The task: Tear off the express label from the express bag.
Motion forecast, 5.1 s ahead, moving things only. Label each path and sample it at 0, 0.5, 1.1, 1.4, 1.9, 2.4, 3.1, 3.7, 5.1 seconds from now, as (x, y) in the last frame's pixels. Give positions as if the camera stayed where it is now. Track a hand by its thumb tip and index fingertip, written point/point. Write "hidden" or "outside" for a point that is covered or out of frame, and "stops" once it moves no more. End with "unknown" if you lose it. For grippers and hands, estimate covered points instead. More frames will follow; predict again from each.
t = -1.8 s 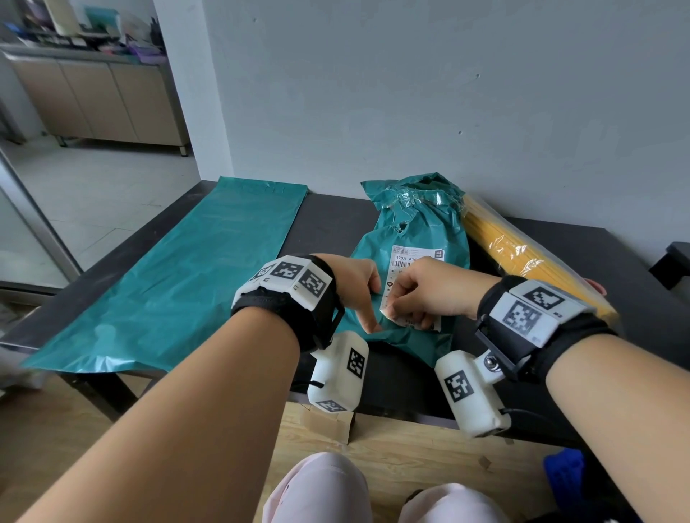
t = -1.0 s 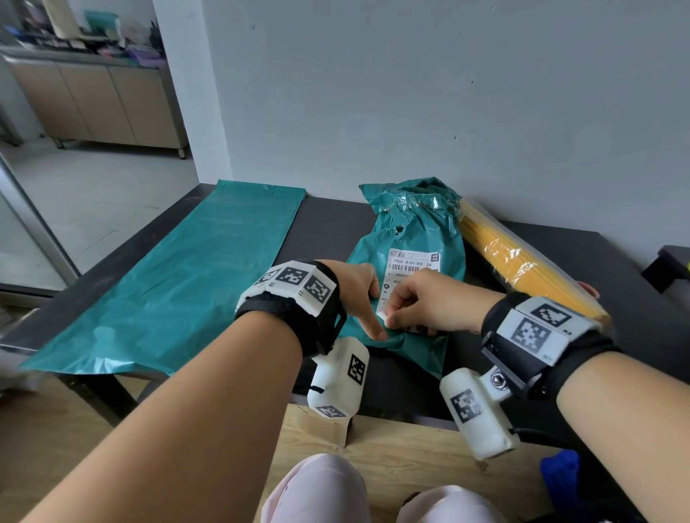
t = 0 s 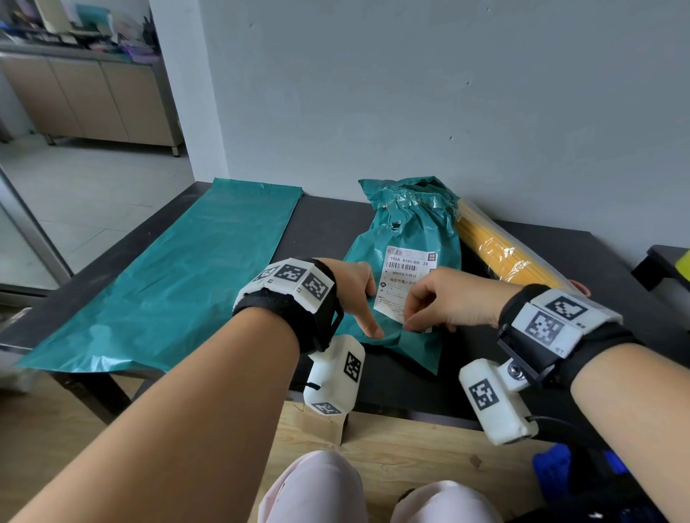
white express label: (403, 284) (406, 284) (400, 297) stops
crumpled teal express bag: (406, 262) (407, 262) (409, 279) stops
left hand: (382, 338)/(371, 294) (381, 340)/(371, 296) (371, 343)/(365, 311) (373, 345)/(361, 308) (376, 344)/(355, 306) (375, 343)/(358, 300) (373, 344)/(358, 301) (373, 343)/(358, 303) (389, 351)/(353, 294)
right hand: (400, 327)/(405, 325) (401, 315)/(406, 316) (400, 340)/(407, 333) (369, 323)/(386, 324) (373, 322)/(383, 322) (375, 321)/(384, 321) (381, 321)/(388, 322) (387, 318)/(390, 320) (394, 334)/(409, 330)

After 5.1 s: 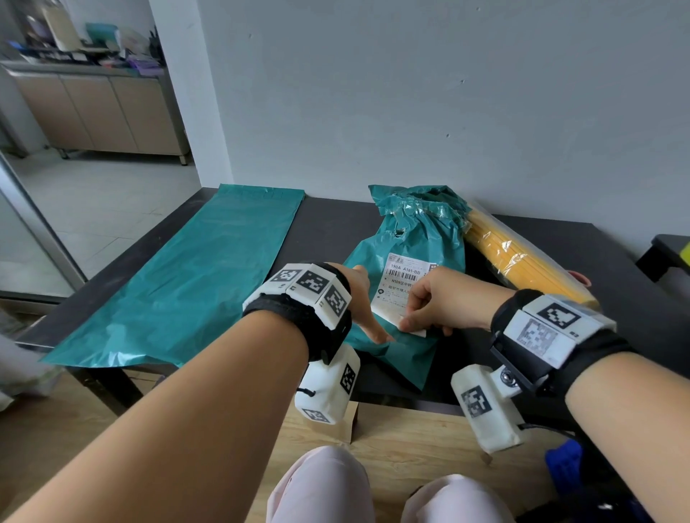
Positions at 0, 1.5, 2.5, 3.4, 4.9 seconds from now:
white express label: (402, 292) (402, 289) (404, 289) (402, 314) (405, 310)
crumpled teal express bag: (410, 274) (409, 272) (409, 272) (409, 293) (408, 294)
left hand: (390, 344)/(355, 291) (391, 346)/(356, 292) (391, 345)/(356, 291) (379, 348)/(350, 317) (382, 349)/(347, 312)
right hand: (394, 327)/(409, 323) (401, 319)/(413, 318) (405, 314)/(417, 316) (377, 319)/(390, 318) (385, 317)/(406, 319)

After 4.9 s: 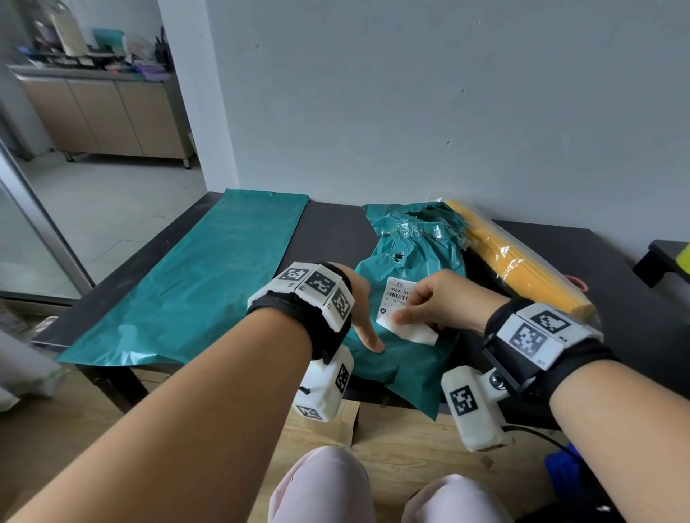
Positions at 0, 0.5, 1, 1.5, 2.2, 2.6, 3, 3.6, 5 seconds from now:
left hand: (384, 350)/(350, 314) (406, 358)/(362, 308) (403, 358)/(363, 306) (403, 357)/(361, 306) (404, 358)/(362, 309) (403, 358)/(361, 309) (404, 356)/(361, 305) (403, 357)/(361, 308) (424, 340)/(370, 308)
right hand: (387, 319)/(407, 321) (409, 343)/(426, 334) (413, 340)/(427, 331) (417, 337)/(430, 328) (421, 330)/(432, 322) (421, 325)/(437, 324) (397, 315)/(414, 320) (402, 314)/(412, 312) (425, 321)/(439, 320)

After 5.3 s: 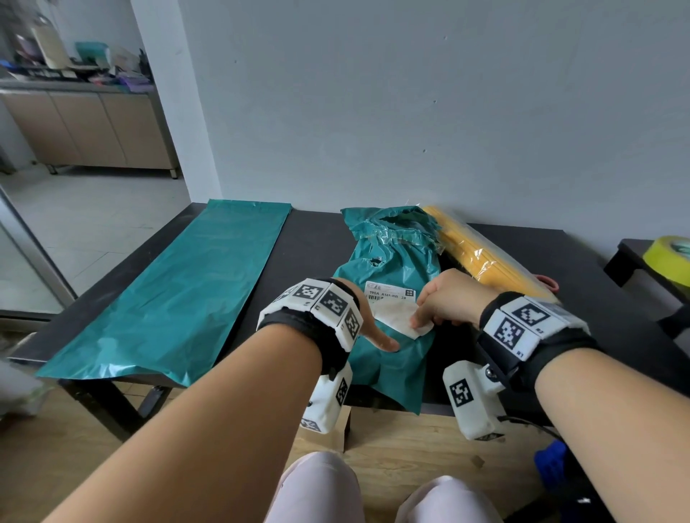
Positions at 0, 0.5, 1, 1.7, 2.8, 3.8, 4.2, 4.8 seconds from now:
white express label: (396, 308) (395, 307) (400, 305) (403, 303) (406, 307) (411, 303) stops
left hand: (398, 344)/(351, 315) (399, 347)/(350, 315) (397, 346)/(350, 312) (383, 338)/(346, 318) (386, 336)/(367, 273) stops
right hand: (409, 325)/(417, 315) (410, 319)/(419, 309) (416, 313)/(423, 307) (399, 292)/(407, 283) (408, 299)/(414, 295) (417, 293)/(421, 288) (420, 292)/(424, 287) (424, 296)/(420, 288)

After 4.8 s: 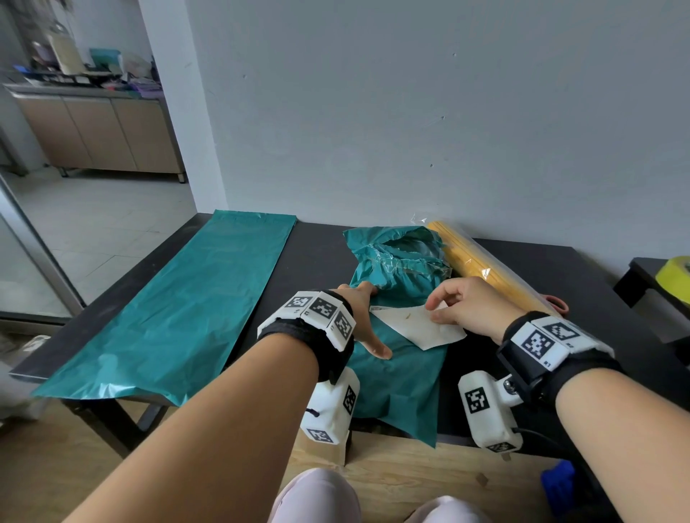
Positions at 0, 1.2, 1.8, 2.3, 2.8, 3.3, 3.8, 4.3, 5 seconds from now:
white express label: (420, 325) (417, 318) (425, 324) (426, 324) (428, 324) (429, 323) (431, 322) stops
right hand: (429, 316)/(426, 308) (422, 305)/(420, 316) (421, 320)/(412, 302) (426, 321)/(417, 302) (428, 321)/(420, 303) (429, 321)/(422, 303) (432, 320)/(426, 303) (437, 316)/(430, 299) (439, 313)/(432, 298)

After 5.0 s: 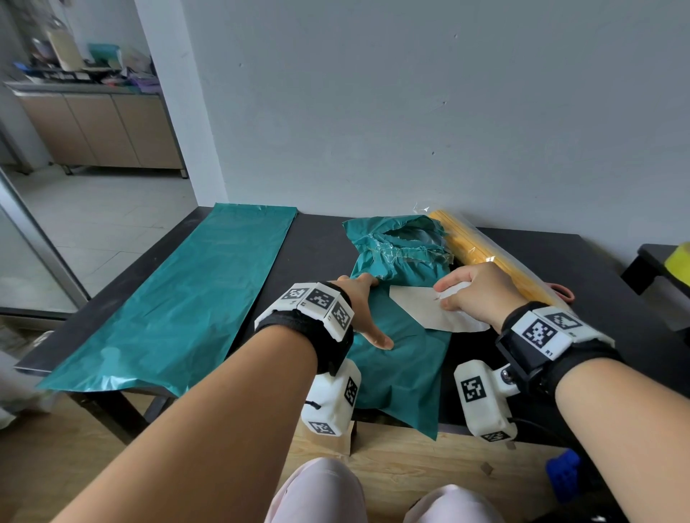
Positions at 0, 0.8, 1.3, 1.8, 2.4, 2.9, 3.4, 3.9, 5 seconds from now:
white express label: (438, 308) (442, 302) (456, 277) (488, 233) (462, 243) (432, 260) (413, 271) (438, 277) (455, 289)
crumpled teal express bag: (401, 312) (400, 311) (398, 309) (379, 275) (377, 267) stops
left hand: (392, 349)/(373, 282) (391, 349)/(374, 281) (389, 346)/(372, 278) (376, 309)/(341, 256) (412, 229)/(421, 228) (397, 265)/(411, 262) (385, 272)/(397, 275) (392, 282)/(420, 273) (363, 253)/(377, 249)
right hand: (441, 303)/(435, 288) (448, 293)/(442, 279) (463, 265)/(458, 251) (475, 225)/(491, 202) (455, 247)/(465, 244) (431, 269)/(439, 264) (418, 283)/(416, 290) (444, 290)/(448, 298) (425, 249)/(410, 246)

